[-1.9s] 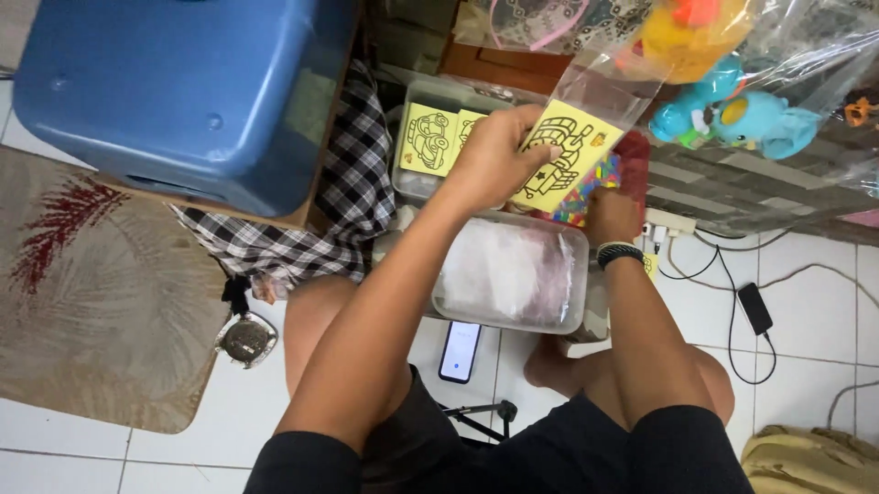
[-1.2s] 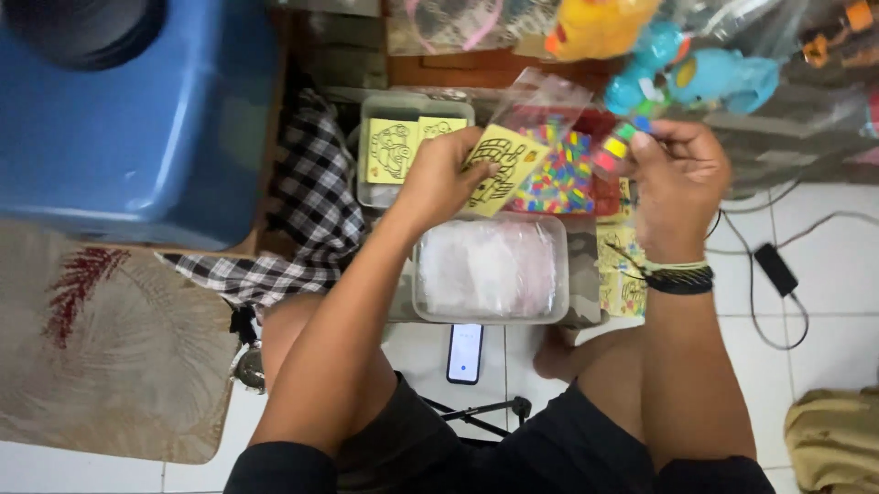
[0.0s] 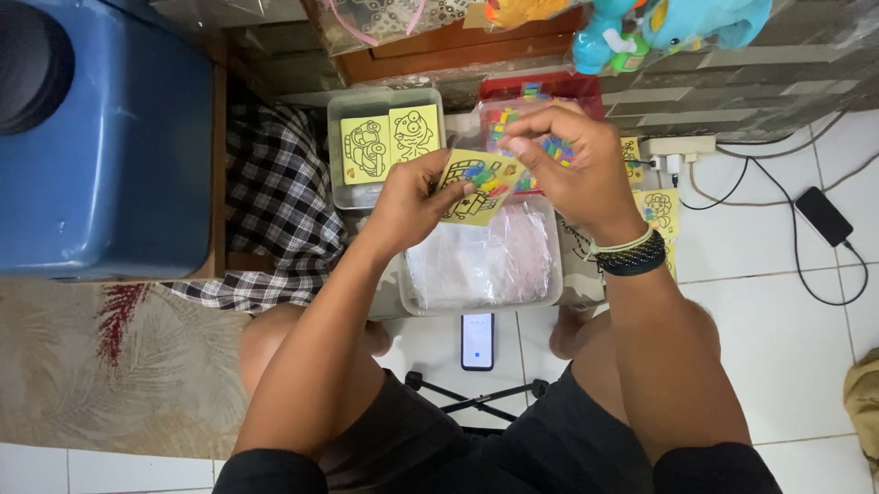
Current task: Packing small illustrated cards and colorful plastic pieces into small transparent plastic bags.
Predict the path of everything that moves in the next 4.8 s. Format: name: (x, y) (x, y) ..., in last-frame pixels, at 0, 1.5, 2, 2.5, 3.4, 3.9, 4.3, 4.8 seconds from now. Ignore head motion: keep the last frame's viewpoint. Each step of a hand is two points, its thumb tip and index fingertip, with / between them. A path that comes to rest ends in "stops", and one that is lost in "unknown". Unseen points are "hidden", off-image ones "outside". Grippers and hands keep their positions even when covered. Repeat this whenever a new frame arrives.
yellow card with tank drawing: (478, 187) (409, 117) (395, 115) (412, 116) (417, 123) (447, 146) (466, 175) (469, 189)
small clear plastic bag: (489, 167) (410, 88) (393, 85) (413, 88) (420, 93) (461, 120) (478, 154) (476, 170)
strip of colorful plastic pieces: (486, 180) (418, 140) (399, 143) (421, 138) (423, 144) (443, 161) (468, 188) (473, 202)
thin wooden stick: hidden hidden hidden hidden hidden (548, 124) (548, 114) (516, 138)
left hand: (466, 190)/(471, 177) (397, 124)/(386, 96) (379, 123)/(373, 104) (397, 123)/(391, 97) (400, 127)/(397, 101) (429, 154)/(422, 138) (449, 180)/(445, 166) (454, 192)/(449, 184)
right hand: (504, 145)/(505, 137) (464, 200)/(463, 199) (481, 202)/(469, 203) (485, 183)/(472, 174) (480, 166)/(477, 164) (579, 108)/(598, 94) (579, 96)/(598, 83) (535, 139)/(529, 119)

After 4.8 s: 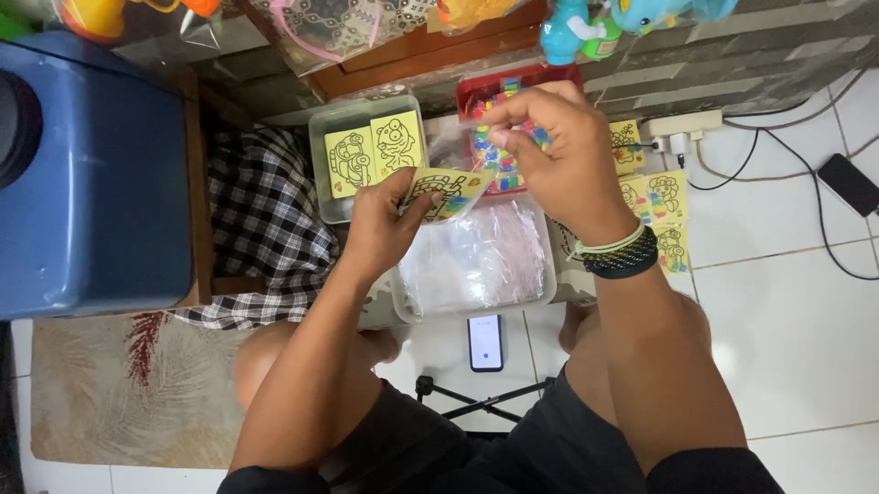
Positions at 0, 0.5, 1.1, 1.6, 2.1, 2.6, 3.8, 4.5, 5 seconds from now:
yellow card with tank drawing: (449, 195) (451, 201) (444, 191) (442, 194) (445, 185) (448, 186) (444, 195) (428, 191) (435, 175)
small clear plastic bag: (455, 176) (454, 179) (445, 169) (443, 173) (446, 168) (449, 166) (444, 168) (428, 184) (435, 175)
strip of colorful plastic pieces: (455, 207) (464, 216) (467, 205) (468, 206) (471, 195) (468, 201) (466, 210) (449, 203) (456, 185)
thin wooden stick: (481, 143) (469, 163) hidden hidden hidden hidden hidden hidden hidden
left hand: (435, 199)/(429, 192) (440, 204)/(439, 202) (436, 192)/(431, 183) (432, 186)/(434, 163) (434, 189)/(434, 168) (434, 190)/(432, 193) (439, 197)/(437, 172) (416, 175)/(412, 147) (414, 160)/(412, 152)
right hand: (501, 142)/(490, 123) (478, 152)/(476, 131) (465, 157)/(468, 137) (471, 153)/(469, 161) (473, 142)/(467, 148) (482, 139)/(497, 68) (471, 136)/(474, 162) (457, 168)/(446, 142) (467, 158)/(469, 151)

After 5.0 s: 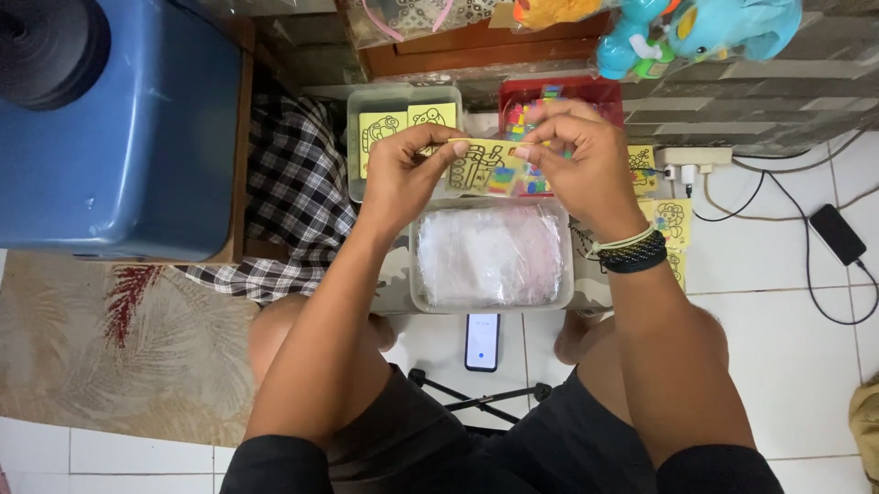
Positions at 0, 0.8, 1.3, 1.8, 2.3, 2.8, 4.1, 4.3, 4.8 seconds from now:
yellow card with tank drawing: (483, 166) (500, 164) (652, 162) (708, 220) (683, 247) (628, 271) (654, 242) stops
small clear plastic bag: (483, 166) (500, 164) (652, 162) (708, 220) (683, 247) (628, 271) (654, 242) stops
strip of colorful plastic pieces: (503, 178) (526, 184) (682, 178) (735, 230) (700, 258) (647, 272) hidden hidden hidden
left hand: (464, 148)/(463, 140) (469, 151)/(464, 143) (438, 219)/(442, 205) (429, 240)/(435, 217) (429, 243)/(442, 217) (421, 265)/(435, 231) (446, 169)/(475, 147) (461, 163)/(470, 137) (481, 171)/(491, 148)
right hand: (518, 153)/(522, 146) (534, 152)/(546, 150) (704, 149)/(710, 153) (751, 203)/(756, 204) (718, 247)/(715, 239) (656, 267)/(665, 262) (496, 138)/(499, 136) (487, 133)/(491, 131) (512, 125)/(519, 123)

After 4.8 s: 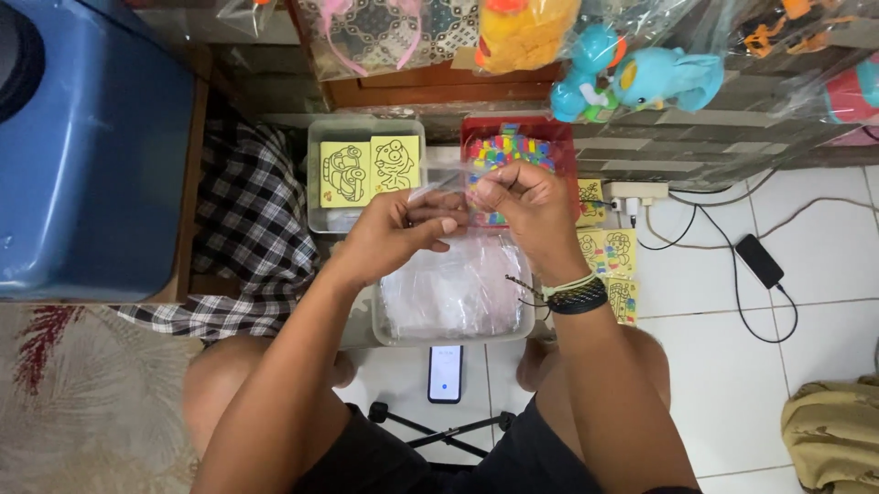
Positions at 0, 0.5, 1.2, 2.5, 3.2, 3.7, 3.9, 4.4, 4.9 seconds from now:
small clear plastic bag: (453, 199) (459, 205) (445, 203) (462, 204) (392, 129) (373, 120) (352, 127) (355, 133) (376, 145)
yellow card with fish drawing: (396, 165) (396, 165) (396, 165) (396, 165) (396, 165) hidden hidden hidden (455, 186)
left hand: (451, 228)/(460, 204) (448, 216)/(460, 202) (446, 212)/(444, 196) (446, 217)/(451, 203) (375, 152)/(377, 143) (359, 143)/(355, 129) (341, 143)/(340, 130) (349, 137)/(334, 133) (368, 146)/(361, 126)
right hand: (480, 184)/(487, 182) (472, 194)/(479, 182) (452, 219)/(452, 199) (465, 204)/(471, 201) (456, 206)/(449, 200) (411, 184)/(406, 170) (409, 186)/(402, 175) (413, 189)/(405, 184) (508, 188)/(504, 166)

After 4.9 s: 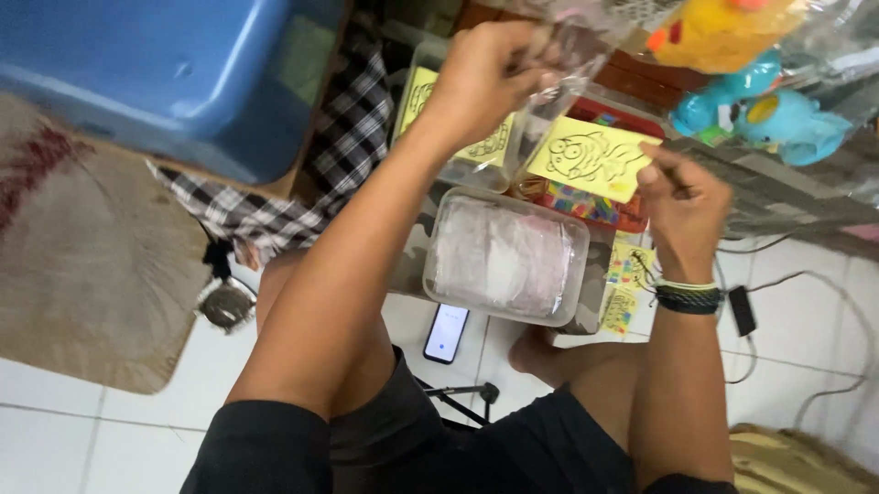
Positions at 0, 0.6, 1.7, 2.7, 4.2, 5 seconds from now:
small clear plastic bag: (556, 89) (613, 172) (632, 173) (629, 150) (640, 116) (603, 160)
yellow card with fish drawing: (593, 158) (743, 134) (625, 182) (612, 162) (604, 142) (586, 173)
strip of colorful plastic pieces: hidden hidden hidden hidden (696, 164) (719, 159)
left hand: (544, 86)/(552, 62) (609, 177)/(621, 166) (606, 187)/(606, 181) (586, 166)/(599, 147) (584, 150)/(588, 140) (571, 174)/(573, 168)
right hand: (645, 175)/(647, 152) (784, 159)/(812, 148) (663, 167)/(675, 158) (668, 162)/(677, 160) (704, 167)/(709, 159) (731, 146)/(718, 145)

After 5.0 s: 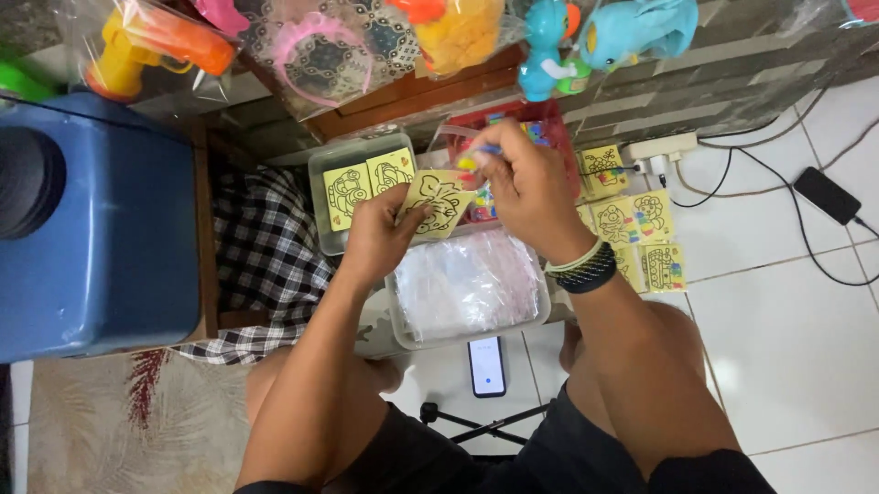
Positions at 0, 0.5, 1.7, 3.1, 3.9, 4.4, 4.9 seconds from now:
small clear plastic bag: (448, 187) (450, 191) (452, 187) (440, 196) (433, 181) (426, 178) (433, 194)
strip of colorful plastic pieces: (475, 163) (471, 168) (456, 186) (439, 227) (435, 232) (435, 234) (435, 227)
left hand: (426, 212)/(424, 207) (433, 218)/(430, 213) (436, 217)/(440, 204) (420, 187)/(425, 182) (420, 189)/(424, 166) (412, 185)/(413, 160) (412, 186)/(413, 173)
right hand: (474, 150)/(469, 152) (467, 164)/(463, 168) (466, 160)/(462, 172) (461, 171)/(460, 182) (466, 155)/(463, 139) (443, 183)/(436, 156) (461, 179)/(454, 169)

